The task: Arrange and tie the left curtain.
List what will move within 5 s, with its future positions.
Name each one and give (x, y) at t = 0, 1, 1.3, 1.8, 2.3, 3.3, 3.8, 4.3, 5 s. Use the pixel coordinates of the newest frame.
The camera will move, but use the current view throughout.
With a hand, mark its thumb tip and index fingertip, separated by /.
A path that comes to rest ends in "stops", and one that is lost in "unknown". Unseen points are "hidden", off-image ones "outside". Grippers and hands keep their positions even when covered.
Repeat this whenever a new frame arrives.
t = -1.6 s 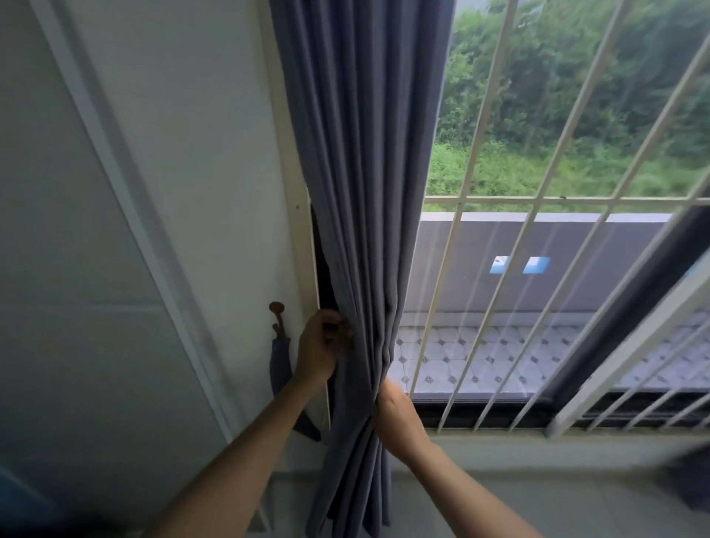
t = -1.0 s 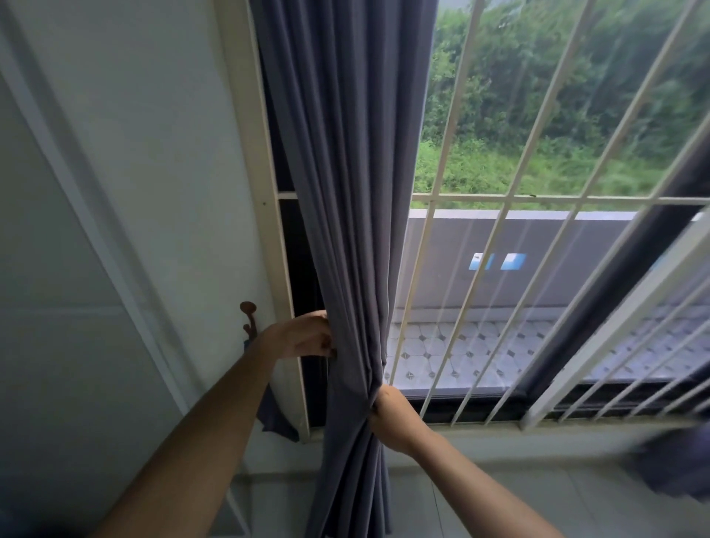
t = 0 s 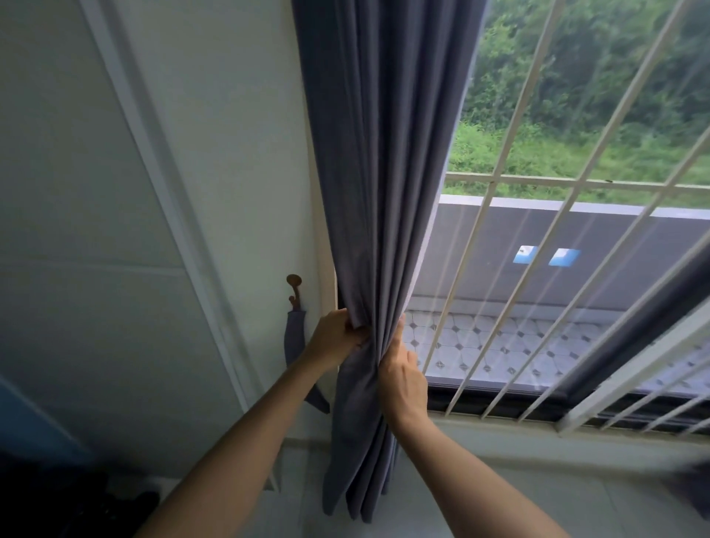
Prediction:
purple-gray pleated curtain: (379, 222) (385, 227) (384, 229) (389, 233) (385, 240) (380, 233) (386, 228) (389, 226) (372, 232)
left hand: (371, 325)/(362, 338) (374, 347)/(383, 335) (386, 362)/(391, 338) (377, 332)/(372, 334) (367, 336)/(360, 336) (353, 336)/(350, 341) (336, 327)/(348, 349) (346, 328)/(352, 326) (310, 349)/(297, 349)
right hand: (391, 358)/(410, 317) (395, 373)/(408, 327) (393, 369)/(408, 327) (377, 354)/(401, 312) (365, 342)/(364, 334) (332, 332)/(351, 317) (334, 312)/(354, 314) (332, 306)/(351, 306) (337, 306)/(351, 308)

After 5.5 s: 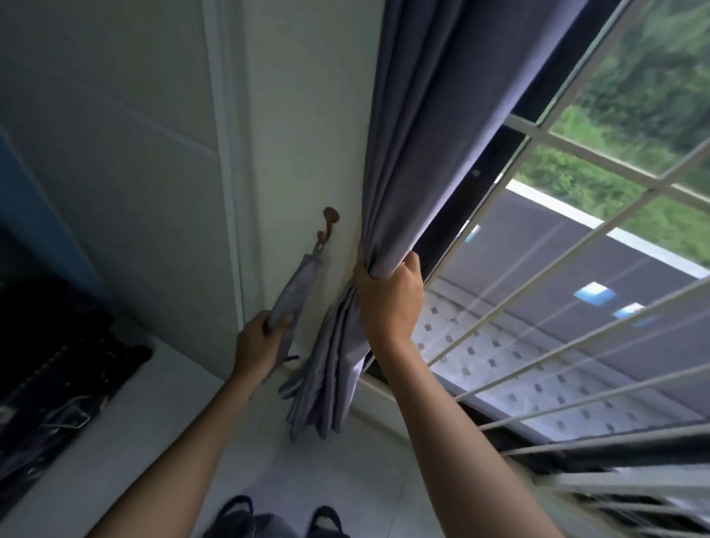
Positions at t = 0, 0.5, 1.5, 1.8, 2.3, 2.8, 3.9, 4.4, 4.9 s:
purple-gray pleated curtain: (413, 177) (415, 159) (430, 167) (430, 167) (427, 173) (424, 169) (386, 200) (383, 197) (398, 196)
purple-gray fabric tieback strap: (284, 313) (309, 339) (375, 319) (369, 322) (364, 319) (374, 314) (353, 327) (370, 291) (335, 263)
left hand: (288, 316)/(284, 329) (318, 337)/(330, 348) (398, 320)/(399, 324) (399, 316)/(322, 296) (383, 311)/(361, 296) (379, 306)/(357, 297) (351, 310)/(336, 315) (346, 307)/(336, 319) (354, 299)/(342, 310)
right hand: (366, 264)/(371, 275) (369, 259)/(377, 269) (381, 300)/(391, 292) (372, 293)/(379, 292) (374, 318)/(374, 303) (386, 317)/(376, 294) (356, 297)/(348, 307) (357, 289)/(368, 286) (363, 288)/(366, 264)

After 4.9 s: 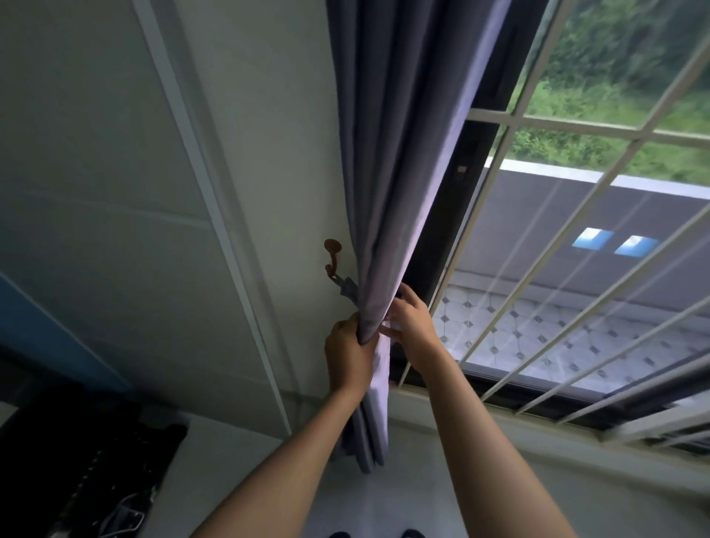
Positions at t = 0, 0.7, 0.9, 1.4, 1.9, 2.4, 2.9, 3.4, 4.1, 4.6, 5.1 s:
purple-gray pleated curtain: (392, 211) (408, 212) (409, 210) (401, 208) (405, 208) (410, 207) (412, 203) (427, 203) (435, 201) (423, 205) (408, 212)
purple-gray fabric tieback strap: (351, 291) (399, 327) (409, 319) (402, 312) (386, 330) (383, 330) (384, 328) (388, 333) (393, 338) (380, 340) (369, 352)
left hand: (381, 320)/(371, 334) (397, 322)/(378, 309) (395, 317)/(380, 320) (393, 324)/(377, 311) (363, 307)/(370, 323) (365, 309)/(374, 310) (376, 306)/(378, 311) (372, 305)/(374, 306) (367, 307)/(345, 308) (334, 333)/(340, 309) (310, 355)/(318, 330)
right hand: (385, 307)/(380, 283) (401, 315)/(391, 321) (402, 318)/(406, 299) (393, 337)/(408, 314) (362, 346)/(382, 297) (363, 338)/(381, 301) (367, 339)/(377, 312) (373, 342)/(381, 321) (390, 342)/(402, 323) (382, 344)/(393, 330) (366, 356)/(382, 341)

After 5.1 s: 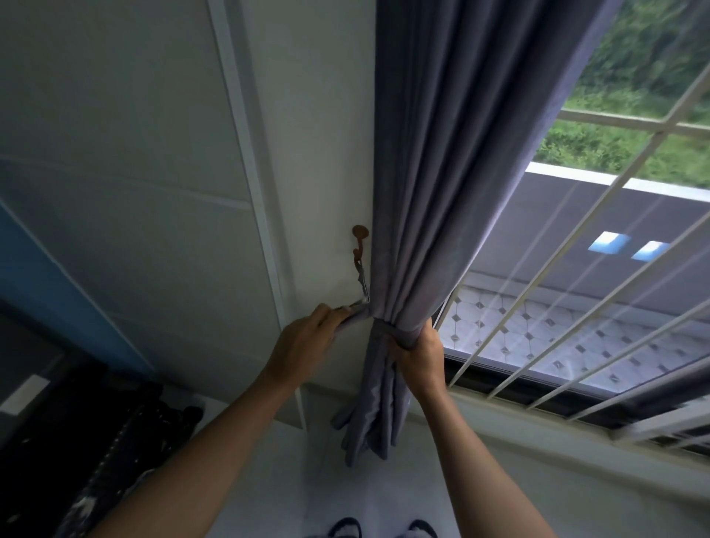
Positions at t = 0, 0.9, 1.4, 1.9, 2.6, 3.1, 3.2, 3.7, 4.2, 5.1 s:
purple-gray pleated curtain: (435, 202) (421, 205) (421, 209) (415, 214) (417, 217) (426, 219) (427, 215) (432, 208) (427, 207) (435, 204)
purple-gray fabric tieback strap: (393, 332) (389, 334) (389, 331) (385, 331) (390, 343) (405, 352) (407, 350) (416, 321) (400, 323) (392, 320)
left hand: (338, 332)/(348, 308) (336, 343)/(360, 307) (326, 344)/(340, 306) (369, 354)/(370, 363) (380, 362)/(384, 356) (411, 338)/(388, 304) (408, 330)/(387, 305) (414, 314)/(399, 307) (408, 323)/(390, 309) (393, 322)/(385, 312)
right hand: (390, 337)/(405, 323) (377, 359)/(409, 343) (400, 356)/(409, 326) (393, 334)/(392, 327) (405, 354)/(402, 349) (408, 367)/(395, 335) (411, 360)/(395, 327) (428, 307)/(427, 302) (422, 324)/(412, 314) (408, 333)/(403, 291)

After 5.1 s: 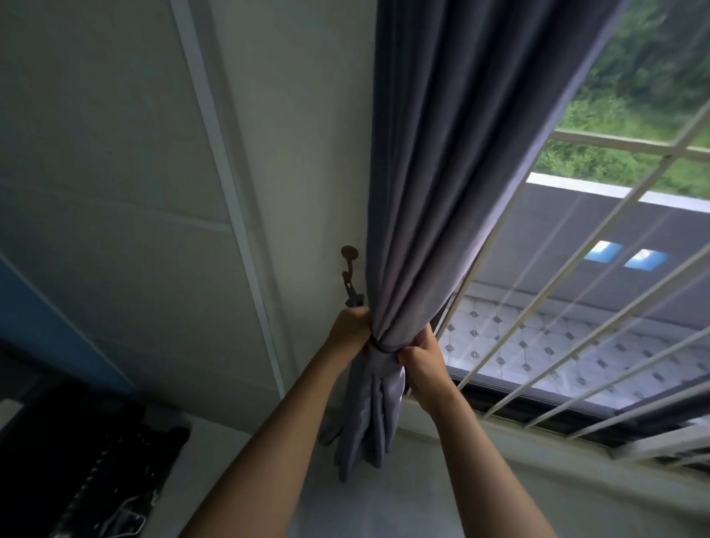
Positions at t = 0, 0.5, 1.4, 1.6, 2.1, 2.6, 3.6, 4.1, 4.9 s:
purple-gray pleated curtain: (427, 224) (447, 217) (475, 204) (477, 206) (471, 212) (467, 213) (461, 234) (448, 192) (465, 201)
purple-gray fabric tieback strap: (384, 347) (380, 361) (378, 354) (380, 354) (382, 354) (390, 351) (399, 350) stops
left hand: (385, 349)/(376, 338) (369, 315)/(368, 320) (343, 275)/(335, 277) (343, 273)/(336, 266) (338, 280)/(337, 271) (336, 291)/(328, 283) (382, 350)/(382, 361) (390, 285)/(393, 276) (396, 289)/(386, 293)
right hand: (400, 362)/(394, 317) (371, 388)/(390, 354) (401, 375)/(406, 361) (400, 374)/(407, 359) (403, 374)/(409, 360) (397, 372)/(417, 366) (425, 378)/(426, 388) (425, 300)/(450, 288) (470, 304)/(497, 292)

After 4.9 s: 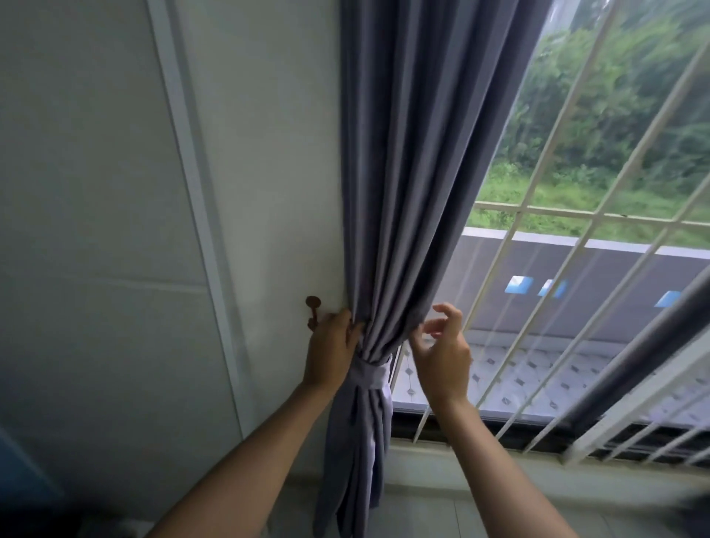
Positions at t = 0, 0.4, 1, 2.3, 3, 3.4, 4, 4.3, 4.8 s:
purple-gray pleated curtain: (402, 250) (394, 247) (382, 253) (389, 260) (388, 257) (383, 266) (368, 258) (342, 238) (342, 238)
left hand: (358, 324)/(350, 329) (356, 345)/(352, 349) (342, 346)/(344, 341) (366, 353)/(360, 354) (373, 395)/(355, 393) (359, 388)/(356, 388) (371, 435)/(359, 429) (463, 408)/(449, 408) outside
right hand: (416, 326)/(434, 313) (399, 375)/(401, 386) (390, 340)/(388, 331) (381, 384)/(387, 392) (383, 393)/(385, 400) (388, 403)/(386, 402) (415, 417)/(419, 422) (495, 406)/(495, 397) outside

